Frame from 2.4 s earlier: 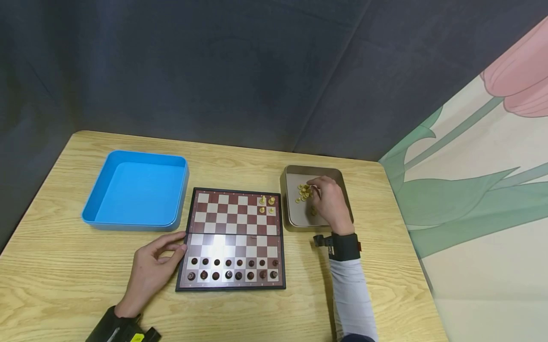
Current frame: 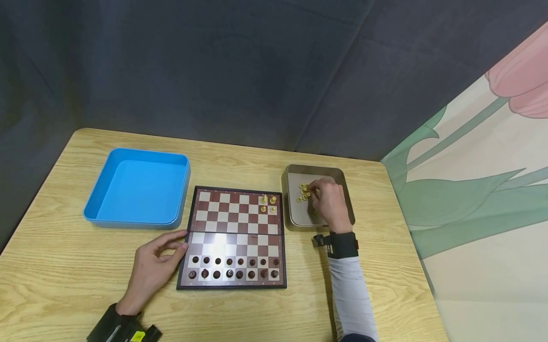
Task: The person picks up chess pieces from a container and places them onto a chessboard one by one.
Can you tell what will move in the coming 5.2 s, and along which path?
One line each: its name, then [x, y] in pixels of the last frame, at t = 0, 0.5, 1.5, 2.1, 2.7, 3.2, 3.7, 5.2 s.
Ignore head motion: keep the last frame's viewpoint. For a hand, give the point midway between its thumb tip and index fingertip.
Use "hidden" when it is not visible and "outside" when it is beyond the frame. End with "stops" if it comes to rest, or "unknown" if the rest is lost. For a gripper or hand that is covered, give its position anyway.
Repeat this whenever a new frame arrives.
gold chess bishop: [309, 188] [311, 187] [298, 184] [277, 183] [263, 189] [255, 196] stops
right hand: [317, 191] [318, 188] [304, 183] [284, 181] [271, 187] [263, 194] stops

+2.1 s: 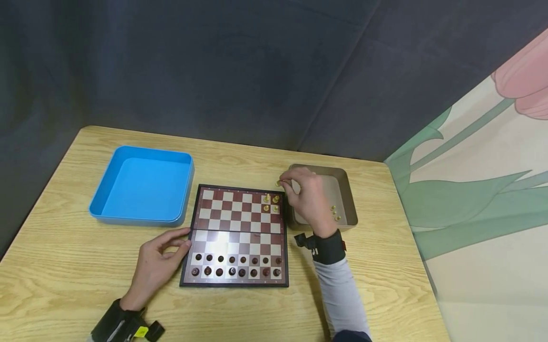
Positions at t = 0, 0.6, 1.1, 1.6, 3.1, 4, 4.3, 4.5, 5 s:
gold chess bishop: [280, 182] [266, 188] [258, 195] stops
right hand: [287, 181] [274, 186] [265, 193] [264, 195] [264, 196] [263, 196] [264, 195] [275, 189] [310, 186]

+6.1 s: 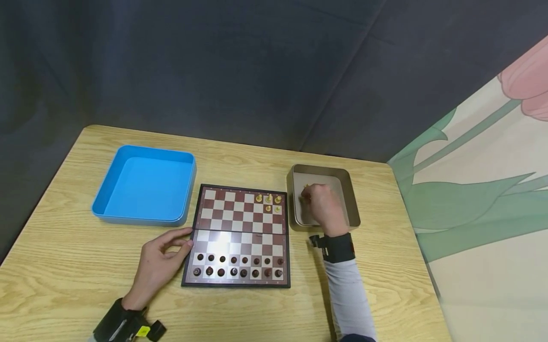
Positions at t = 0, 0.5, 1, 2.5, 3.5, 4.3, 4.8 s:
gold chess pawn: [304, 198] [305, 194] [295, 187] [261, 203] [259, 205] stops
right hand: [309, 198] [311, 194] [300, 187] [267, 201] [266, 209] stops

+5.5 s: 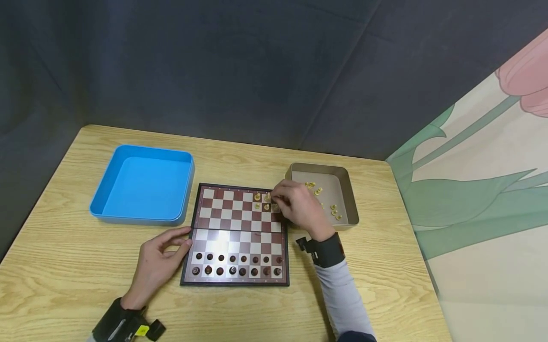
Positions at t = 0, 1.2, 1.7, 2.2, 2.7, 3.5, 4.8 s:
tall gold chess piece: [319, 191] [319, 191] [319, 191] [318, 191] [319, 191] [318, 188] [279, 183]
right hand: [278, 198] [312, 187] [326, 189] [326, 192] [326, 191] [326, 190] [286, 181]

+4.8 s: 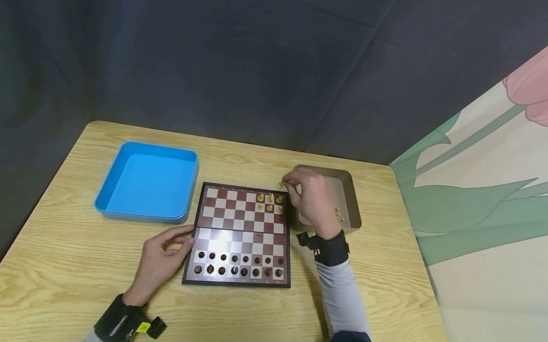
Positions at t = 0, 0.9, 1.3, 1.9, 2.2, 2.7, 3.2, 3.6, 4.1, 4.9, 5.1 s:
tall gold chess piece: [283, 184] [254, 192] [251, 195] stops
right hand: [290, 182] [261, 190] [258, 192] [257, 193] [257, 194] [267, 193] [291, 193] [310, 195] [326, 198] [327, 207] [325, 207]

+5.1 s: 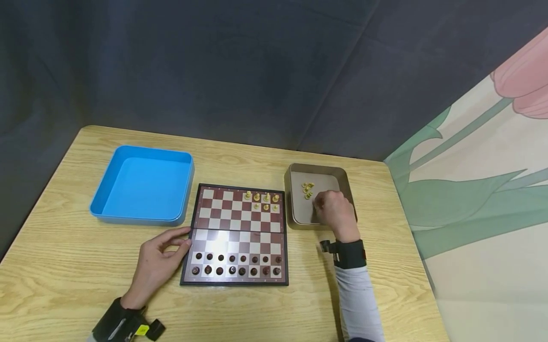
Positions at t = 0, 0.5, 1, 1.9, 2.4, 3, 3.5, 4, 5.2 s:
gold chess pawn: [317, 205] [316, 203] [314, 200] [272, 194] [260, 195] [249, 200] [246, 204] stops
right hand: [321, 205] [320, 205] [322, 200] [279, 193] [265, 195] [256, 200] [254, 202] [253, 204] [271, 194]

